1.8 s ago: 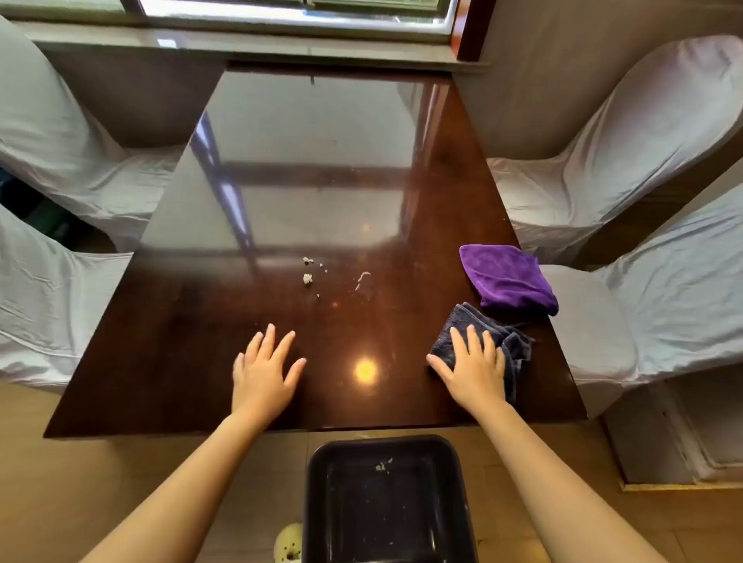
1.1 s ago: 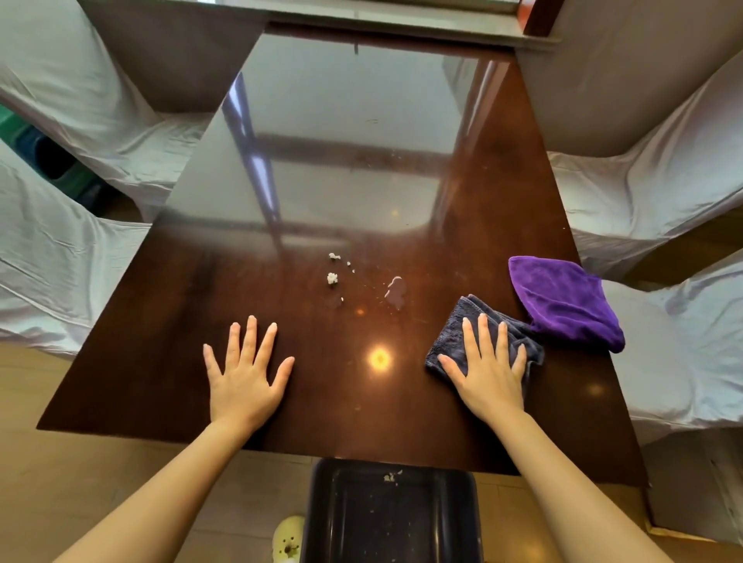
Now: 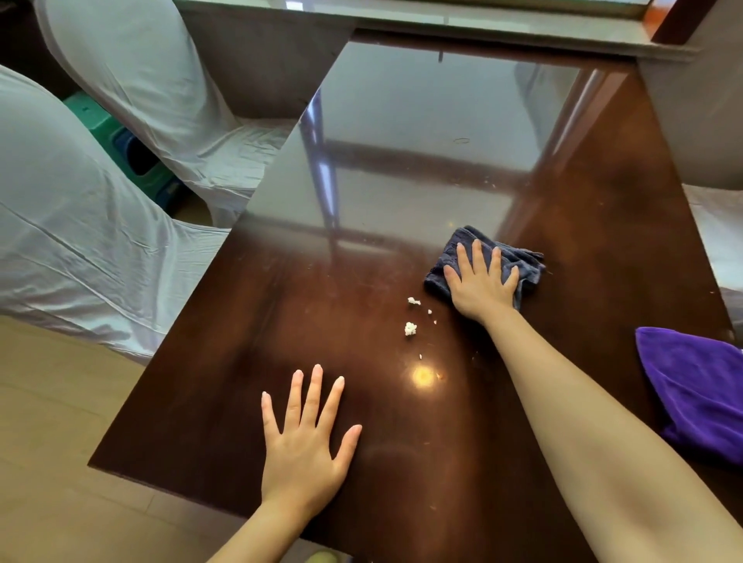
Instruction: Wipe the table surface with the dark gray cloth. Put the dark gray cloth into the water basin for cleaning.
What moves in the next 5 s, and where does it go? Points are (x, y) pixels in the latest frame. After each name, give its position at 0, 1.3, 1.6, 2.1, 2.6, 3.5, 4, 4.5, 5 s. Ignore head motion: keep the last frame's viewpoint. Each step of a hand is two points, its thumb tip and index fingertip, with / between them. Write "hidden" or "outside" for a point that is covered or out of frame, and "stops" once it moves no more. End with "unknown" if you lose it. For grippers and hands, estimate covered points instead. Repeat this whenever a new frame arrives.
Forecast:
dark gray cloth: (483, 267) (478, 500) (483, 555) outside outside outside outside outside outside
left hand: (353, 425)/(335, 380) (354, 427)/(335, 376) (353, 426)/(335, 377) (353, 425)/(336, 377) (355, 424)/(335, 376) (353, 429)/(341, 388) outside outside outside
right hand: (447, 267)/(461, 244) (440, 539)/(426, 463) outside/(436, 528) outside outside outside outside outside outside

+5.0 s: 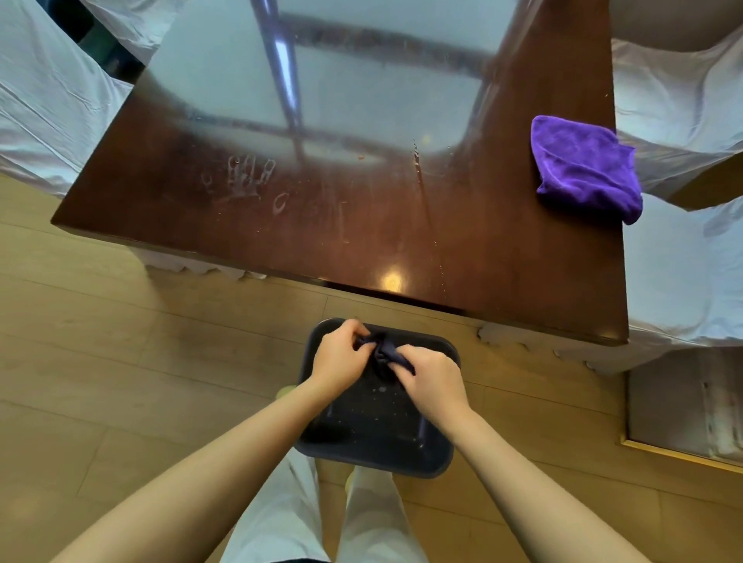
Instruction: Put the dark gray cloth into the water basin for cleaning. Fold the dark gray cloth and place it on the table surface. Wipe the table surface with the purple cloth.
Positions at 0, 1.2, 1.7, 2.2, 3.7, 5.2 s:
dark gray cloth: (383, 358) (519, 266) (566, 240) (561, 273) (561, 262) (561, 262)
purple cloth: (585, 167) (585, 167) (585, 167) (585, 167) (360, 70) (410, 206)
left hand: (376, 343)/(374, 338) (485, 218)/(496, 214) (557, 250)/(552, 241) (558, 236)/(543, 227) (298, 139)/(279, 111) (260, 167)/(244, 134)
right hand: (396, 356)/(394, 351) (552, 245)/(544, 233) (604, 276)/(592, 258) (601, 216)/(598, 211) (319, 73)/(328, 48) (360, 210)/(379, 177)

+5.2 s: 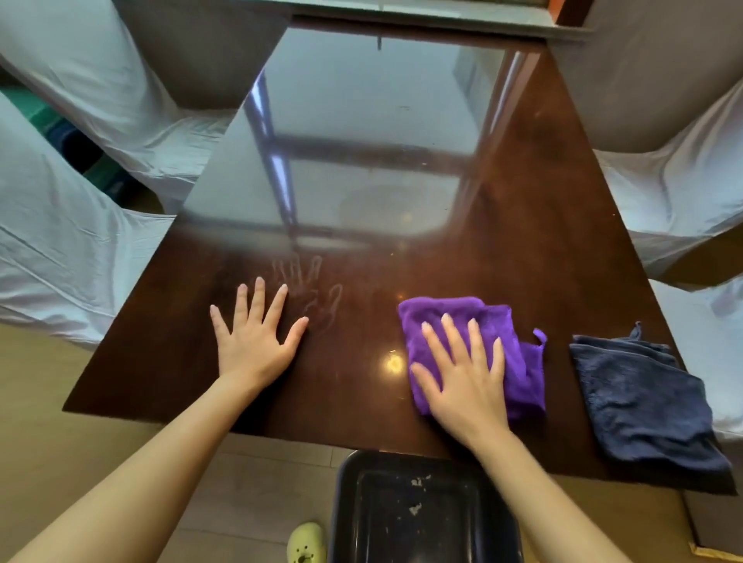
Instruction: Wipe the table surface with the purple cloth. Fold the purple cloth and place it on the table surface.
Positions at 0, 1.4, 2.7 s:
purple cloth: (470, 354) (348, 374) (519, 295)
left hand: (303, 320)/(281, 284) (284, 320)/(267, 288) (496, 266)/(497, 266)
right hand: (416, 362)/(428, 321) (286, 386)/(302, 339) (568, 284)/(535, 259)

